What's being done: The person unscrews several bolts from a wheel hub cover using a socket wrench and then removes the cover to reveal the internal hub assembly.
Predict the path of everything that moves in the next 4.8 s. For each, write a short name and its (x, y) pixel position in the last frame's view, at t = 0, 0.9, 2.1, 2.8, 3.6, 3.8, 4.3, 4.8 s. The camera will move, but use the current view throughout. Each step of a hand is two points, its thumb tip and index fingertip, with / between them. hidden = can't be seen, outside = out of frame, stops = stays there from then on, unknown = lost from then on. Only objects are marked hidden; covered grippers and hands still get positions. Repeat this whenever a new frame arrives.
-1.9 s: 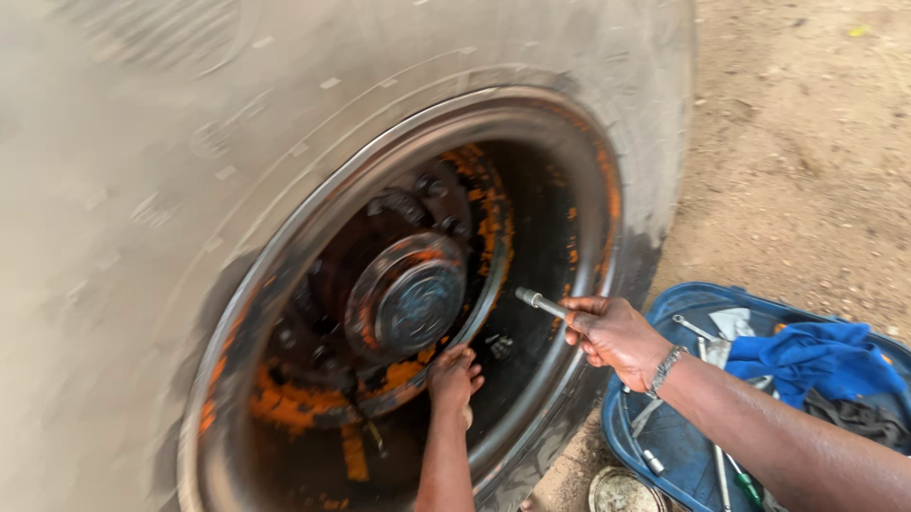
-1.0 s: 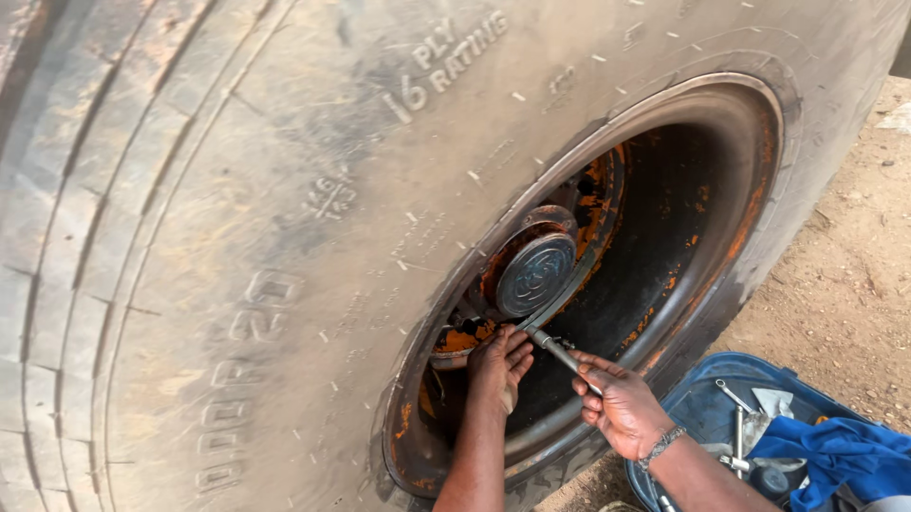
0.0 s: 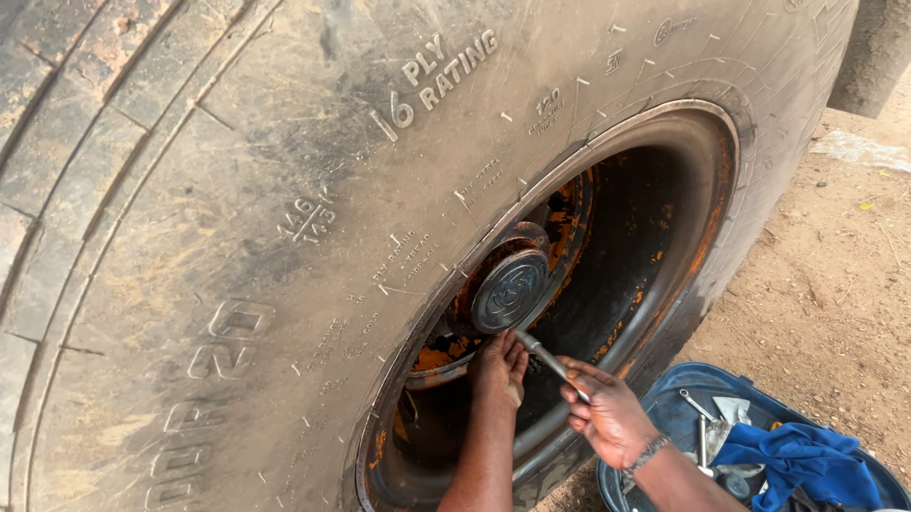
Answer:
left hand: (499, 328)/(506, 330) (502, 333)/(509, 329) (517, 337)/(522, 339) stops
right hand: (574, 372)/(557, 365) (548, 372)/(549, 349) (557, 379)/(557, 376) (555, 383)/(543, 392) (557, 382)/(550, 381) (559, 375)/(544, 383) (557, 373)/(537, 389) (551, 385)/(550, 381)

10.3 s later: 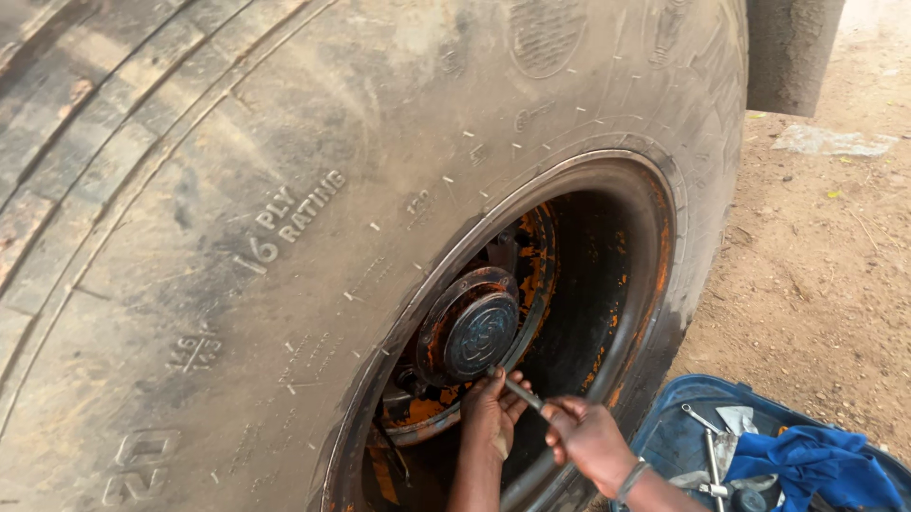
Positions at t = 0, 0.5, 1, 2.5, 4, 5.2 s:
steel socket wrench with extension bar: (527, 397) (528, 400) (528, 399) (528, 395) (522, 406) (505, 400)
left hand: (499, 370)/(504, 371) (495, 370)/(503, 370) (501, 369)/(507, 373) (500, 370)/(504, 370) (479, 370)/(495, 367) (462, 380)/(480, 381)
right hand: (546, 411)/(538, 412) (544, 413)/(542, 411) (547, 410)/(538, 417) (551, 415)/(548, 403) (542, 418)/(533, 431) (540, 413)/(528, 428)

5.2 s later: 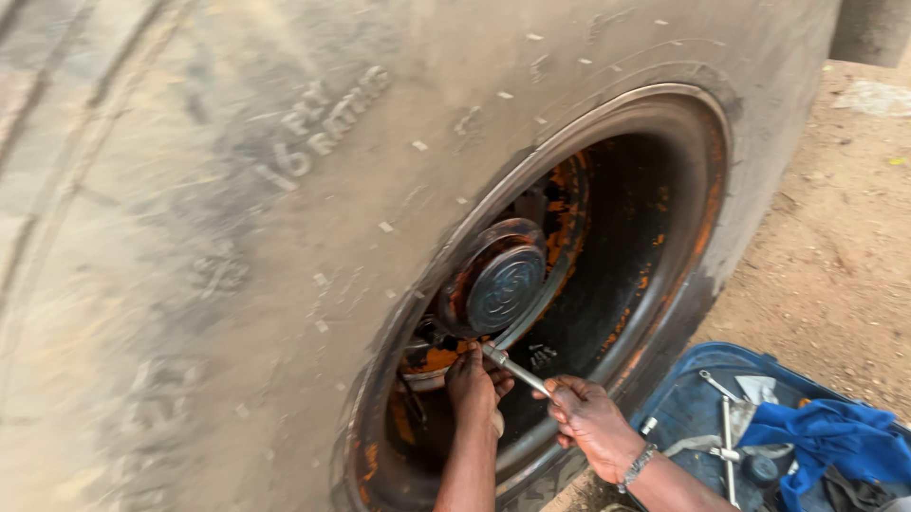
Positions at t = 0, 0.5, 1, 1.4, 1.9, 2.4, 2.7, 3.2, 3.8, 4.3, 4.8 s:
steel socket wrench with extension bar: (518, 371) (500, 379) (495, 382) (491, 382) stops
left hand: (474, 347)/(493, 349) (460, 352)/(470, 350) (458, 350)/(476, 346) (470, 346)/(478, 347) (464, 346)/(480, 351) (461, 351)/(476, 351) (465, 353)/(477, 351) (463, 354)/(477, 353) (463, 357)/(476, 358) stops
right hand: (554, 387)/(540, 400) (518, 388)/(497, 400) (508, 386)/(500, 399) (506, 394)/(495, 408) (513, 401)/(496, 422) (512, 406)/(490, 420) (507, 416)/(493, 419) (516, 410)/(502, 419) (507, 434)/(511, 417) (502, 428)/(505, 430) (504, 425)/(504, 428)

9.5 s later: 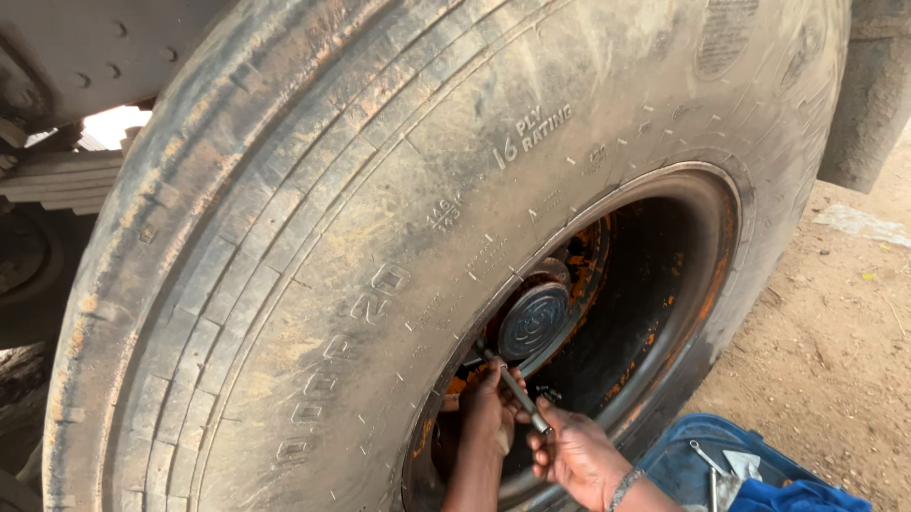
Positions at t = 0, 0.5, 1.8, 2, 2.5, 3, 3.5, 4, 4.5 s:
right hand: (534, 413)/(521, 426) (536, 413)/(531, 411) (542, 413)/(529, 424) (538, 421)/(532, 420) (543, 417)/(530, 421) (533, 422)/(537, 410) (535, 419)/(528, 431) (541, 424)/(534, 420) (537, 417)/(534, 418)

